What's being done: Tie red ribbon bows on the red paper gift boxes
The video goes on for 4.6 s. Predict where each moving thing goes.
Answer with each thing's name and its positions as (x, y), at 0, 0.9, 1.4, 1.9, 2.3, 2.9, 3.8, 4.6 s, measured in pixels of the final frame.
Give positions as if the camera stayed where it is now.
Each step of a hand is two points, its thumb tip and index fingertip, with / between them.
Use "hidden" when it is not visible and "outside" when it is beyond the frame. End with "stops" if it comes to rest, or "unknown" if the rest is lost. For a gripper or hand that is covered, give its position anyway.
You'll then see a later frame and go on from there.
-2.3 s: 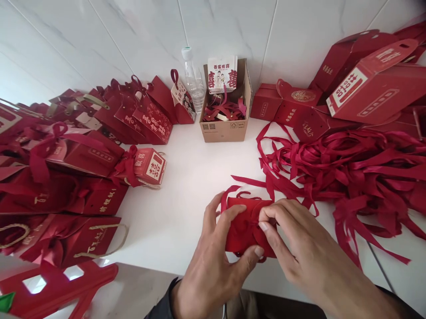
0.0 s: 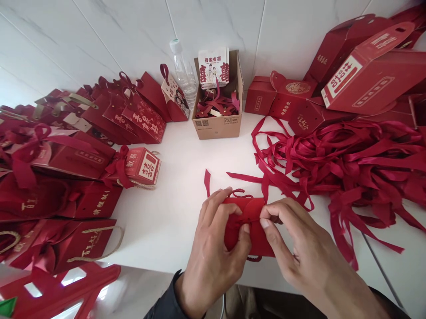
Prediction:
red satin ribbon: (250, 221) (239, 226) (236, 199) (234, 185) (238, 208) (243, 214) (249, 211) (246, 204)
left hand: (238, 225)/(243, 220) (191, 216)/(199, 225) (219, 159)/(229, 162) (220, 150)/(217, 138) (242, 246)/(234, 200) (238, 228)/(244, 219) (238, 222)/(244, 223) (239, 218)/(245, 221)
right hand: (266, 220)/(263, 226) (271, 203)/(281, 228) (245, 160)/(242, 161) (239, 149)/(236, 147) (250, 218)/(244, 224) (256, 216)/(250, 223) (257, 217)/(252, 219) (249, 201)/(253, 206)

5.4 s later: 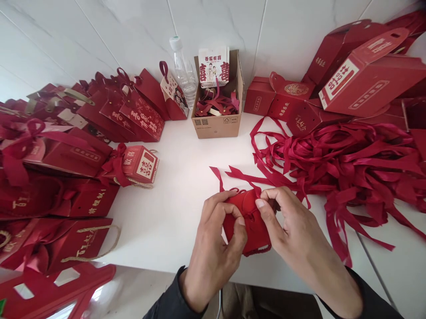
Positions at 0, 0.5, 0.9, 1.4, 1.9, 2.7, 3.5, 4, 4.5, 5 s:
small red paper gift box with cord handles: (248, 222) (248, 222) (246, 222) (243, 223) (241, 250) (235, 245) (235, 243) (235, 236) stops
red satin ribbon: (250, 214) (251, 211) (245, 216) (241, 218) (234, 216) (219, 214) (228, 230) stops
left hand: (234, 218)/(241, 218) (243, 215)/(250, 218) (228, 219)/(234, 215) (206, 210)/(208, 208) (223, 197)/(232, 201) (201, 174)/(216, 183) (209, 236)/(212, 236) (188, 228)/(198, 234) (188, 223)/(195, 214) (190, 218)/(175, 227)
right hand: (260, 199)/(261, 205) (261, 199)/(262, 207) (262, 199)/(263, 207) (262, 201)/(263, 205) (253, 218)/(245, 195) (243, 195)/(232, 176) (255, 220)/(249, 211) (258, 225)/(254, 227) (256, 218)/(259, 217) (261, 216)/(266, 221)

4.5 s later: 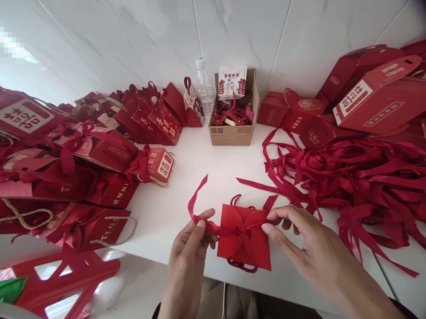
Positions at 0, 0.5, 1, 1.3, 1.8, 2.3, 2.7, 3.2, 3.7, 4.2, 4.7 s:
small red paper gift box with cord handles: (244, 236) (245, 235) (245, 236) (245, 236) (243, 236) (241, 237) (239, 237) stops
red satin ribbon: (238, 230) (240, 230) (240, 231) (241, 228) (241, 226) (241, 227) (240, 230) (236, 234) (235, 232) (231, 226) (229, 229)
left hand: (203, 218)/(208, 213) (204, 215)/(189, 223) (216, 225)/(204, 218) (221, 226)/(217, 230) (220, 228)/(228, 229) (225, 227)/(233, 229) (213, 228)/(217, 226) (200, 223)/(205, 220) (210, 229)/(212, 240) (191, 218)/(197, 215) (204, 218)/(212, 229)
right hand: (266, 222)/(270, 222) (272, 220)/(276, 226) (270, 226)/(272, 228) (266, 225)/(267, 226) (266, 226)/(265, 227) (262, 225)/(258, 224) (263, 226)/(265, 228) (252, 230)/(246, 227) (254, 228)/(245, 223) (244, 223)/(237, 231) (243, 227)/(237, 235)

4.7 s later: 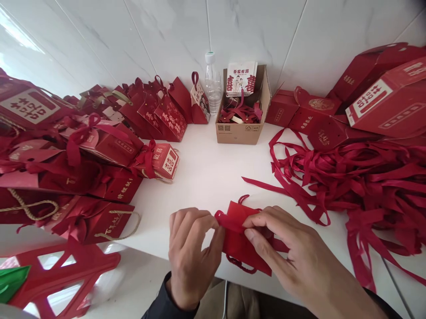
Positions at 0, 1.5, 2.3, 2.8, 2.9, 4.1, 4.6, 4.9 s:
small red paper gift box with cord handles: (244, 237) (250, 238) (248, 238) (252, 239) (255, 240) (255, 238) (259, 240) (259, 241)
red satin ribbon: (237, 228) (248, 225) (252, 221) (252, 227) (252, 227) (252, 231) (251, 226) (251, 219)
left hand: (210, 216)/(219, 227) (229, 220)/(232, 221) (245, 228)/(251, 218) (244, 221)/(251, 233) (245, 220)/(252, 230) (263, 242)/(275, 246) (264, 222)/(265, 244) (255, 212)/(261, 243)
right hand: (252, 227)/(245, 234) (272, 224)/(269, 220) (271, 227)/(261, 220) (270, 237)/(263, 232) (272, 239)/(264, 244) (263, 228)/(250, 224) (263, 220)/(257, 224) (262, 222)/(258, 216)

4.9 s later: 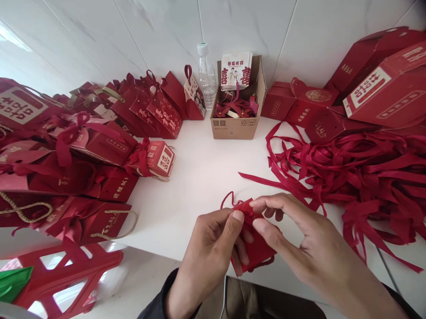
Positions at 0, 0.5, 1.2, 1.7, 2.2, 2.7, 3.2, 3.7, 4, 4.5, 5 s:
red satin ribbon: (246, 214) (244, 215) (246, 215) (246, 215) (247, 216) (244, 219) (242, 220) (243, 220) (244, 226) (243, 229) (246, 221)
left hand: (249, 208)/(255, 238) (249, 212)/(253, 235) (250, 213)/(259, 238) (249, 210)/(258, 228) (251, 215)/(252, 228) (257, 219)/(248, 225) (253, 216)/(248, 227) (234, 212)/(245, 230) (254, 219)/(259, 237) (262, 234)/(268, 236) (251, 215)/(252, 251)
right hand: (257, 218)/(253, 212) (258, 217)/(250, 219) (254, 211)/(254, 217) (255, 219)/(254, 212) (263, 213)/(259, 208) (261, 213)/(251, 212) (255, 219)/(246, 220) (261, 223)/(255, 227) (254, 231)/(244, 236) (256, 222)/(240, 222) (256, 217)/(254, 223)

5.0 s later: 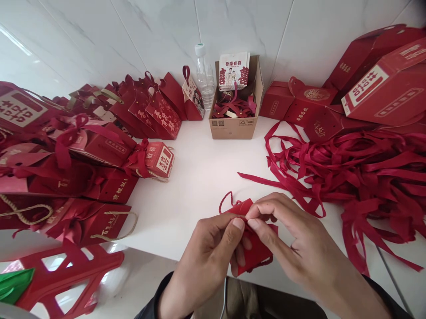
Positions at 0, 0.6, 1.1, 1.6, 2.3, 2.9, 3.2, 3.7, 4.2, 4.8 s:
red satin ribbon: (244, 221) (246, 222) (246, 213) (256, 227) (245, 226) (246, 225) (243, 225) (242, 220) (241, 221) (245, 222)
left hand: (249, 215)/(250, 251) (248, 212)/(259, 223) (246, 212)/(251, 217) (267, 226)/(248, 233) (253, 222)/(238, 228) (256, 220)/(245, 226) (256, 221)/(249, 227) (235, 207)/(241, 229) (245, 208)/(244, 232) (249, 216)/(253, 252)
right hand: (254, 217)/(252, 223) (257, 225)/(254, 230) (266, 210)/(256, 209) (268, 227)/(271, 210) (252, 228)/(248, 221) (257, 226)/(246, 215) (254, 221)/(242, 216) (254, 218)/(247, 221) (248, 220)/(247, 227) (245, 219)/(244, 220)

